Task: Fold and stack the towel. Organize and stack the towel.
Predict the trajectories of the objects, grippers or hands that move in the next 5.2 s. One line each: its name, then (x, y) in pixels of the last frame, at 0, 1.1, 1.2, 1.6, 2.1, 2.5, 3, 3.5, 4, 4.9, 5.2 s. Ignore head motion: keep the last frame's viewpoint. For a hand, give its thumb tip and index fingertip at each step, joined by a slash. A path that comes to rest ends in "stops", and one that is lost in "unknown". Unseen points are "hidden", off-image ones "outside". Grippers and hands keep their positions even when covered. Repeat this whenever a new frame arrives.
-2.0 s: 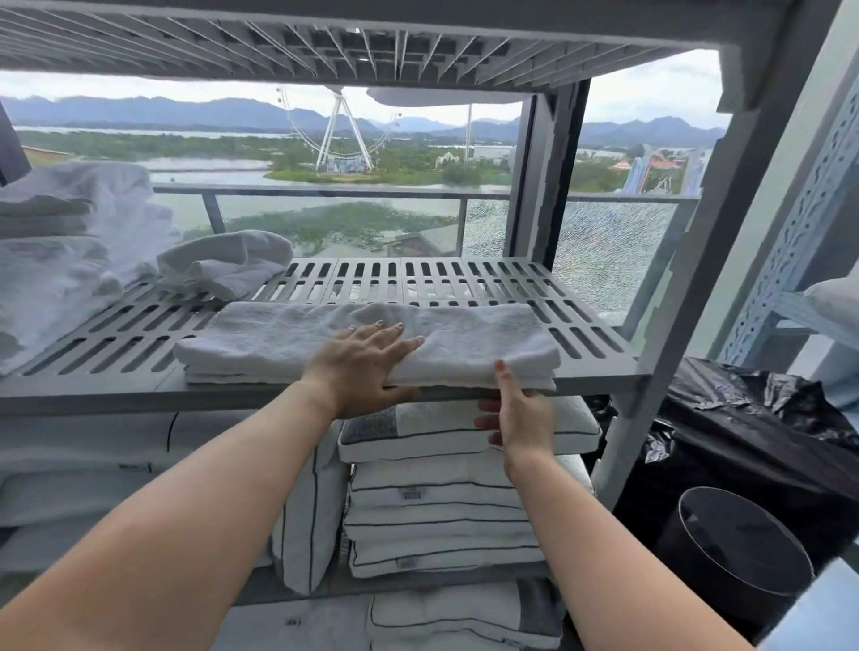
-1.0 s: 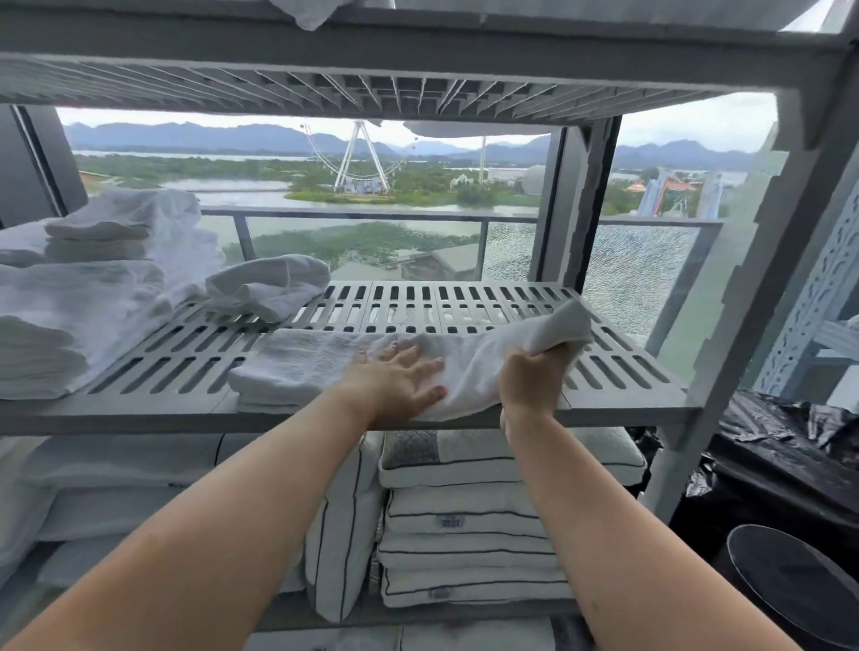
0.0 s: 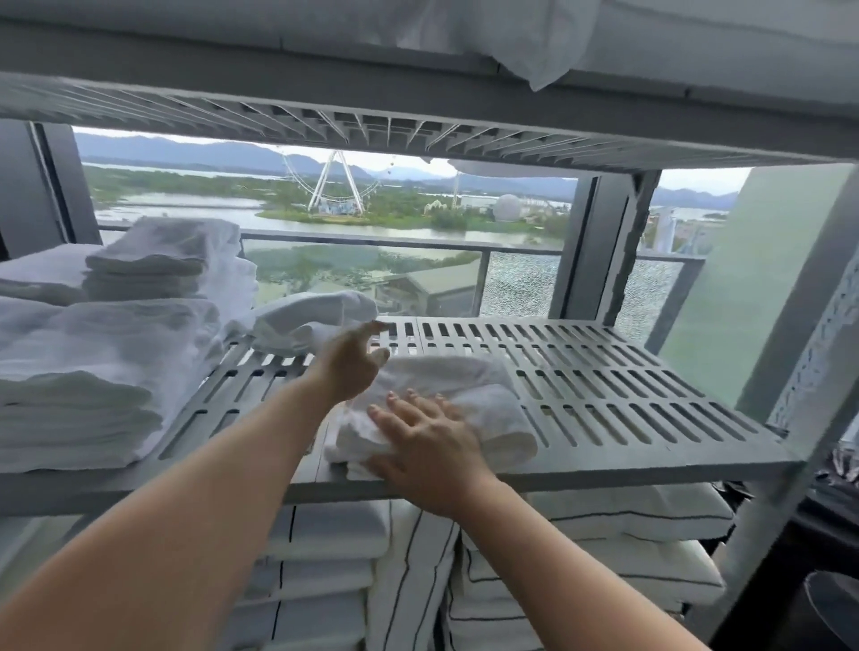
white hand towel: (436, 409) (385, 457) (343, 456) outside outside outside outside outside outside outside outside
left hand: (387, 349)/(389, 326) (339, 449)/(364, 401) (310, 420)/(333, 376) outside outside outside outside outside outside (290, 320)/(285, 312) (291, 331)/(288, 335)
right hand: (365, 457)/(373, 401) (423, 457)/(429, 411) (391, 431)/(401, 383) outside outside outside outside outside outside (308, 335)/(332, 345) (337, 346)/(340, 348)

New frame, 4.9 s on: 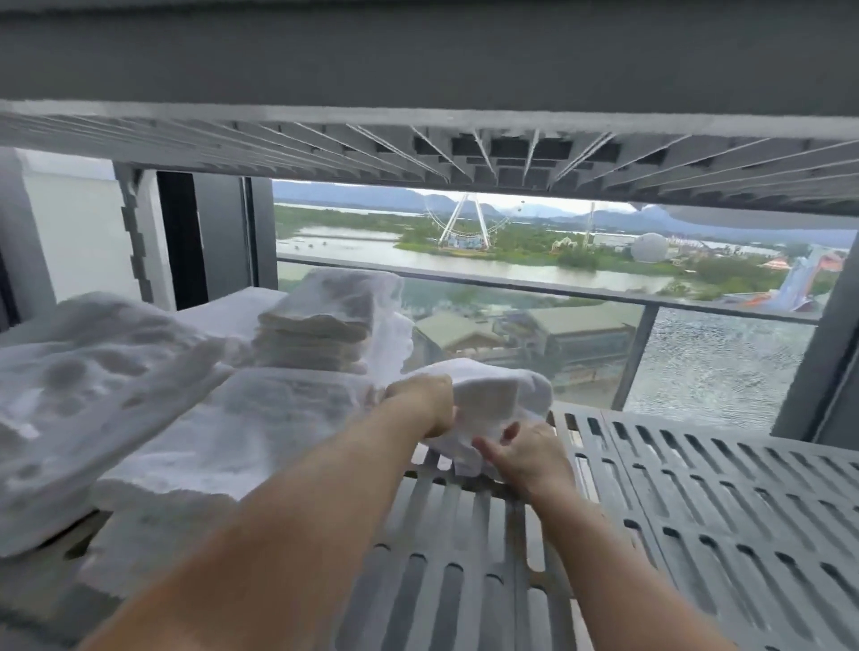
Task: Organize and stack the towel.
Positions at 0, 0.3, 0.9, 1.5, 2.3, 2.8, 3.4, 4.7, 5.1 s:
white hand towel: (481, 405) (477, 414) (620, 523) (771, 612) (626, 534) (638, 575) (612, 543) (650, 539) (663, 556)
left hand: (453, 409)/(446, 393) (454, 423)/(447, 425) (642, 534)/(586, 528) (771, 563)/(761, 560) (472, 433)/(494, 455) (568, 555)/(564, 520) (526, 420)/(521, 418) (622, 529)/(624, 523) (561, 578)/(603, 619)
right hand: (474, 434)/(499, 445) (511, 456)/(517, 463) (730, 532)/(736, 527) outside (687, 492)/(663, 473) (617, 549)/(591, 530) (751, 483)/(743, 486) (755, 567)/(746, 490) (811, 640)/(773, 600)

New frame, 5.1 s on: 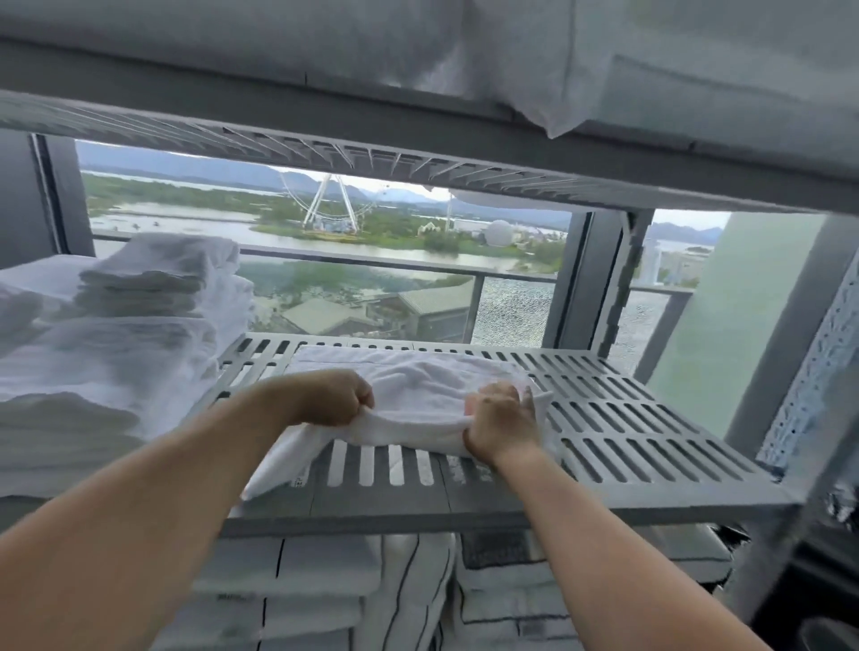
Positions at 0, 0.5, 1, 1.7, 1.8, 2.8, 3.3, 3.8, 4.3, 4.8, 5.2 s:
white hand towel: (416, 400) (424, 439) (404, 449) (407, 434) (408, 427) (400, 428) (400, 422) (410, 408) (415, 432) (413, 427) (425, 434)
left hand: (341, 409)/(366, 425) (294, 472)/(301, 455) (253, 484)/(259, 502) (282, 401)/(273, 418) (290, 382)/(283, 397) (351, 353)/(349, 340) (361, 339)/(350, 339) (337, 359)/(320, 351) (316, 430)/(308, 427) (474, 457)/(462, 434) (480, 445)/(472, 443)
right hand: (481, 421)/(473, 412) (497, 508)/(492, 506) (571, 499)/(557, 511) (561, 441)/(544, 445) (551, 416)/(536, 421) (467, 360)/(453, 352) (471, 347)/(466, 349) (494, 373)/(490, 374) (522, 443)/(509, 444) (499, 454)/(490, 480) (517, 410)/(512, 448)

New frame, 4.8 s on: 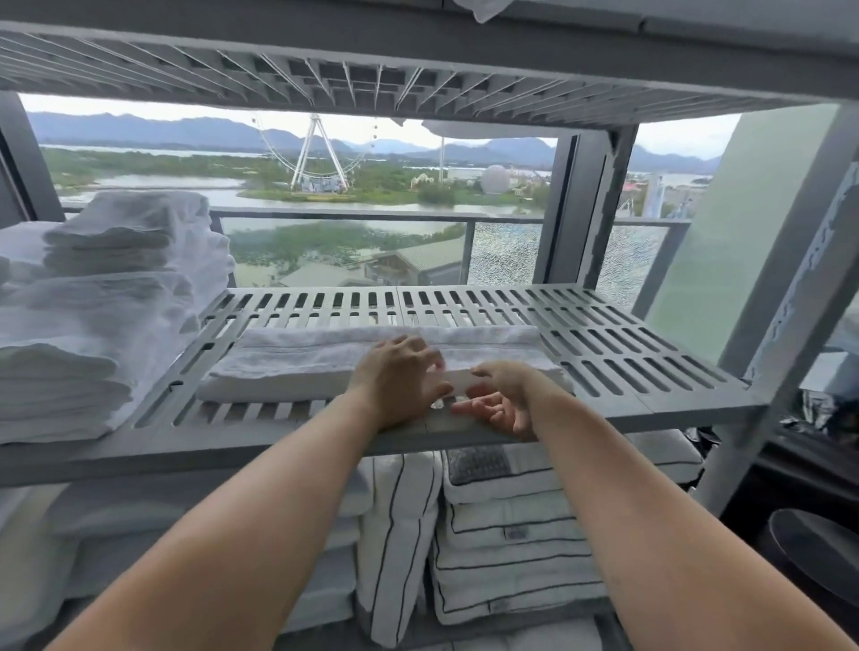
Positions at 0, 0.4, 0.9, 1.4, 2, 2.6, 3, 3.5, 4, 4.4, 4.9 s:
white hand towel: (389, 360) (398, 364) (364, 348) (343, 359) (317, 380) (60, 238) outside (55, 208) (44, 218) (16, 215) (2, 214)
left hand: (449, 382)/(438, 364) (453, 371)/(448, 371) (333, 342)/(341, 348) (297, 323)/(302, 321) (228, 369)/(232, 374) outside outside outside outside outside outside
right hand: (472, 378)/(465, 403) (488, 336)/(486, 373) (385, 275)/(397, 270) (272, 382)/(276, 368) (297, 380)/(338, 377) outside/(22, 215) outside (24, 216)/(53, 188) (19, 220)/(28, 222) outside/(16, 227) outside

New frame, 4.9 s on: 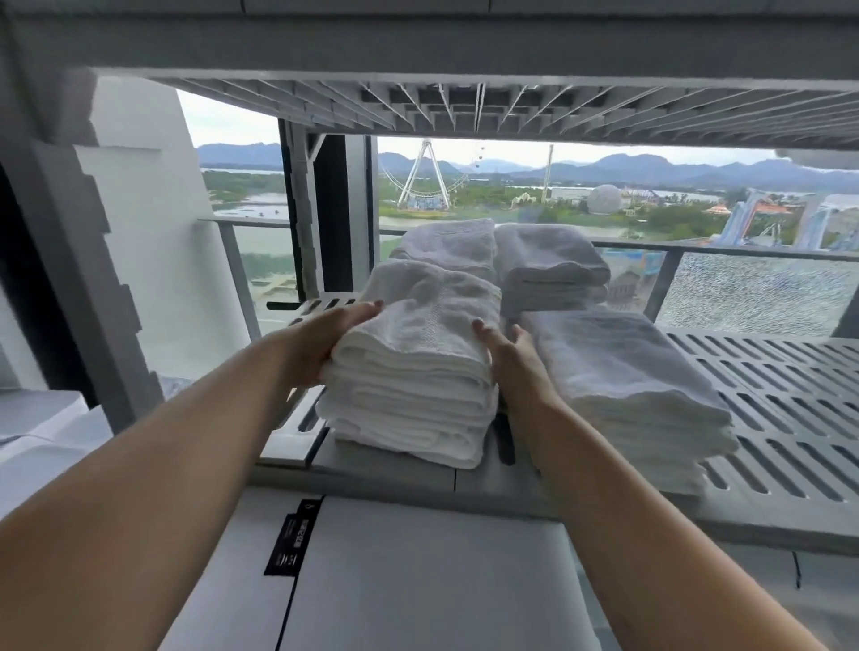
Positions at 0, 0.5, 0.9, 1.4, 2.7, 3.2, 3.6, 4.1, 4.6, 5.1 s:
left hand: (387, 301)/(399, 329) (404, 321)/(415, 334) (416, 302)/(411, 290) (370, 228)/(386, 241) (513, 241)/(510, 238) (581, 258)/(558, 247) (598, 305)/(577, 278) (602, 227)/(576, 214) (591, 253)/(568, 254) (592, 267)/(569, 256)
right hand: (476, 320)/(503, 326) (496, 350)/(492, 336) (415, 379)/(436, 351) (427, 229)/(437, 221) (591, 237)/(589, 236) (655, 287)/(646, 305) (615, 333)/(603, 346) (638, 294)/(620, 306) (580, 306)/(568, 309) (604, 325)/(590, 331)

